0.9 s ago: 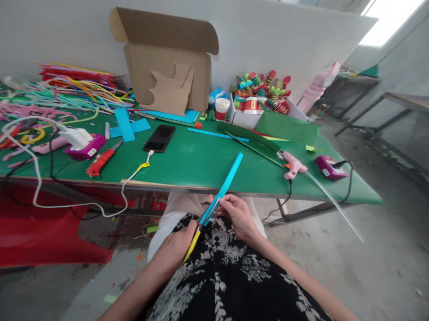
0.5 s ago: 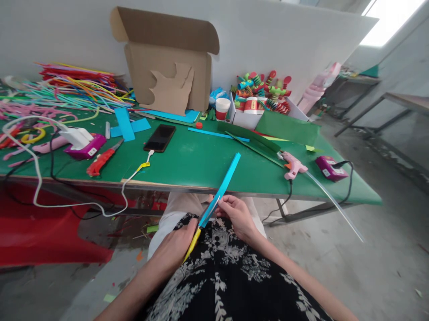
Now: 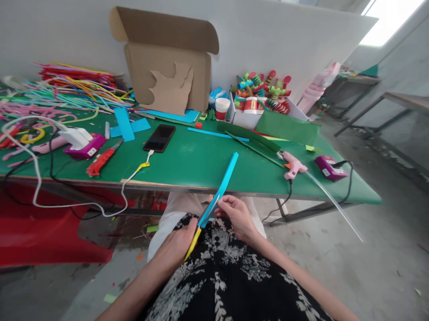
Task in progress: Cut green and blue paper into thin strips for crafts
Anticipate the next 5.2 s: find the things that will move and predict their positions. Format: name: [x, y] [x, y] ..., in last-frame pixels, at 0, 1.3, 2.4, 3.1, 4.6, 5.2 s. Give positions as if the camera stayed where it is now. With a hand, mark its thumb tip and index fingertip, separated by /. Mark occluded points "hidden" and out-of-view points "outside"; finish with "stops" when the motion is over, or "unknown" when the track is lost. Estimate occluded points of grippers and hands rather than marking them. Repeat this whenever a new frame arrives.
scissors with red and yellow handles: [199, 227] [201, 223] [203, 223] [204, 223] [204, 221] [205, 219]
left hand: [193, 235]/[196, 233] [197, 235]/[199, 231] [197, 232]/[201, 226] [197, 233]/[201, 229] [197, 231]/[202, 226] [201, 228]/[204, 224]
right hand: [216, 199]/[218, 204] [217, 199]/[218, 204] [220, 196]/[222, 204] [221, 197]/[221, 202] [225, 191]/[225, 196] [221, 195]/[221, 203]

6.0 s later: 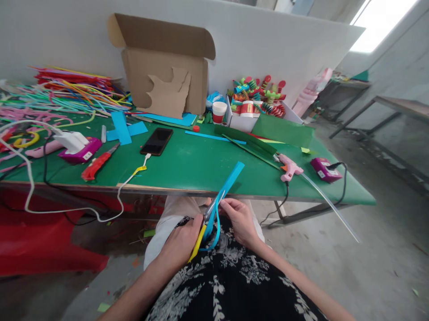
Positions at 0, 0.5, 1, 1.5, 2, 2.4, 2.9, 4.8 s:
long blue paper strip: [217, 201] [219, 201] [225, 199] [224, 206] [224, 207] [225, 208] [222, 210] [220, 213]
thin curled blue paper offcut: [218, 234] [209, 234] [213, 234] [217, 239] [217, 241] [217, 241] [221, 241] [225, 245]
left hand: [196, 233]/[201, 228] [188, 227]/[197, 220] [194, 225]/[203, 219] [197, 228]/[206, 220] [198, 233]/[206, 223] [199, 235]/[207, 224] [203, 231]/[210, 224] [204, 230]/[211, 222]
right hand: [219, 200]/[217, 205] [226, 192]/[228, 199] [230, 195]/[230, 201] [228, 201]/[229, 206] [228, 202]/[229, 207] [232, 194]/[232, 202] [229, 199]/[228, 207] [227, 200]/[226, 209]

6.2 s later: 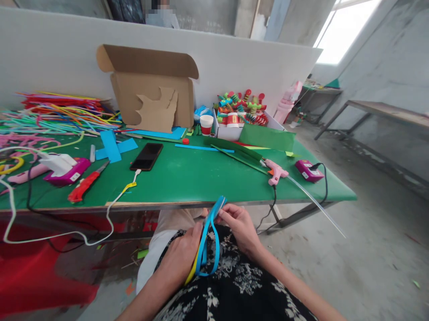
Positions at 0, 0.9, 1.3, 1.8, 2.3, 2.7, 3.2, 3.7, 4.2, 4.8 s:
scissors with red and yellow handles: [203, 232] [166, 216] [171, 182] [170, 183] [170, 183] [170, 183] [169, 182] [93, 165] [103, 170] [103, 170]
long blue paper strip: [208, 228] [209, 217] [222, 199] [255, 180] [230, 194] [216, 194] [218, 200] [217, 209] [204, 181] [207, 181]
thin curled blue paper offcut: [217, 256] [178, 267] [213, 238] [219, 203] hidden hidden hidden hidden hidden hidden
left hand: [198, 240]/[205, 232] [160, 224]/[168, 212] [164, 189]/[168, 183] [211, 234]/[221, 230] [136, 250]/[148, 239] [201, 180]/[201, 180] [153, 196]/[162, 183] [94, 176]/[92, 169] [192, 154]/[190, 161] [216, 175]/[216, 180]
right hand: [216, 209]/[217, 218] [230, 194]/[230, 200] [237, 180]/[237, 183] [286, 151]/[287, 157] [249, 160]/[253, 167] [230, 155]/[231, 162] [222, 163]/[225, 169] [218, 165]/[222, 171] [209, 147]/[212, 154] [215, 144]/[216, 151]

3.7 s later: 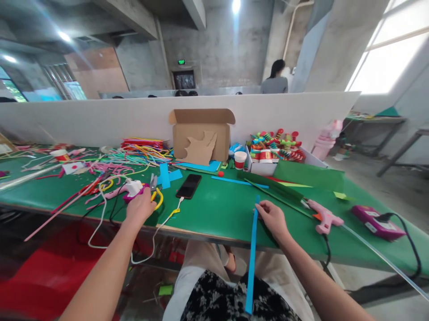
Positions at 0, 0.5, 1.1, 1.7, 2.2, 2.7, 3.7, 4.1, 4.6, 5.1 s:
long blue paper strip: [253, 254] [239, 218] [242, 218] [240, 218] [237, 217] [227, 219] [218, 209] [217, 212] [218, 215] [219, 216]
long green paper strip: [278, 199] [278, 199] [278, 199] [278, 199] [278, 199] [278, 196] [274, 202] [266, 199] [272, 194] [273, 196]
left hand: [152, 200]/[151, 195] [229, 189]/[226, 195] [251, 213]/[251, 219] [240, 226]/[231, 234] [253, 190]/[247, 194] [246, 194]/[239, 194] [237, 184]/[232, 182] [238, 182]/[233, 182] [243, 184]/[241, 184] [245, 185]/[242, 185]
right hand: [254, 203]/[257, 209] [245, 185]/[247, 191] [249, 181]/[250, 187] [248, 181]/[248, 188] [245, 182]/[245, 187] [268, 186]/[267, 190] [248, 190]/[247, 188] [249, 182]/[250, 184] [244, 180]/[246, 185] [244, 181]/[246, 184]

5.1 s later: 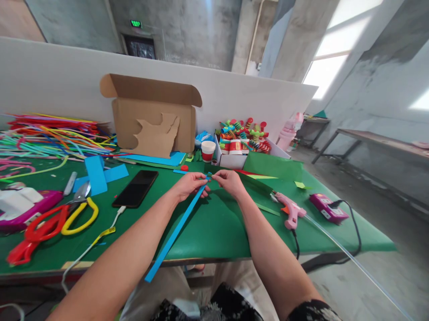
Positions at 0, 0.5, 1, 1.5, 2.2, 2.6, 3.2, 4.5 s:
long blue paper strip: [179, 225] [179, 227] [183, 228] [178, 227] [177, 226] [178, 226] [206, 228] [237, 220]
long green paper strip: [248, 201] [233, 200] [233, 205] [235, 202] [242, 204] [238, 205] [218, 209] [164, 223]
left hand: [212, 181]/[208, 181] [211, 179]/[206, 182] [212, 180]/[207, 180] [207, 176]/[203, 178] [208, 172]/[201, 175] [208, 172]/[200, 174] [209, 175]/[202, 176] [194, 163]/[187, 167]
right hand: [212, 175]/[214, 179] [210, 176]/[216, 177] [213, 175]/[211, 173] [209, 182]/[207, 175] [213, 174]/[214, 179] [209, 172]/[212, 175] [200, 181]/[205, 184] [216, 176]/[216, 173]

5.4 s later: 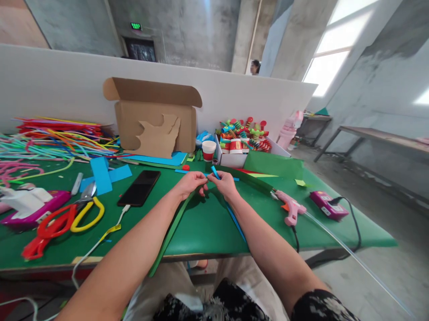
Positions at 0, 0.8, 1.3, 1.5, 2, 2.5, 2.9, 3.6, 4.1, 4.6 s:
long blue paper strip: [232, 212] [231, 188] [246, 193] stops
long green paper strip: [170, 230] [170, 227] [172, 236] [173, 238] [164, 238] [168, 241] stops
pink hot glue gun: [292, 206] [292, 206] [297, 212] [297, 209] [323, 227] [250, 202] [240, 198] stops
left hand: [213, 179]/[206, 182] [209, 179]/[202, 181] [218, 186]/[210, 186] [226, 204]/[216, 203] [212, 188]/[205, 188] [218, 200]/[212, 198] stops
right hand: [206, 174]/[210, 178] [203, 184]/[202, 186] [295, 207]/[299, 218] [290, 216]/[299, 224] [314, 223]/[307, 220] [245, 209]/[241, 212] [237, 206]/[235, 199] [233, 207]/[231, 199] stops

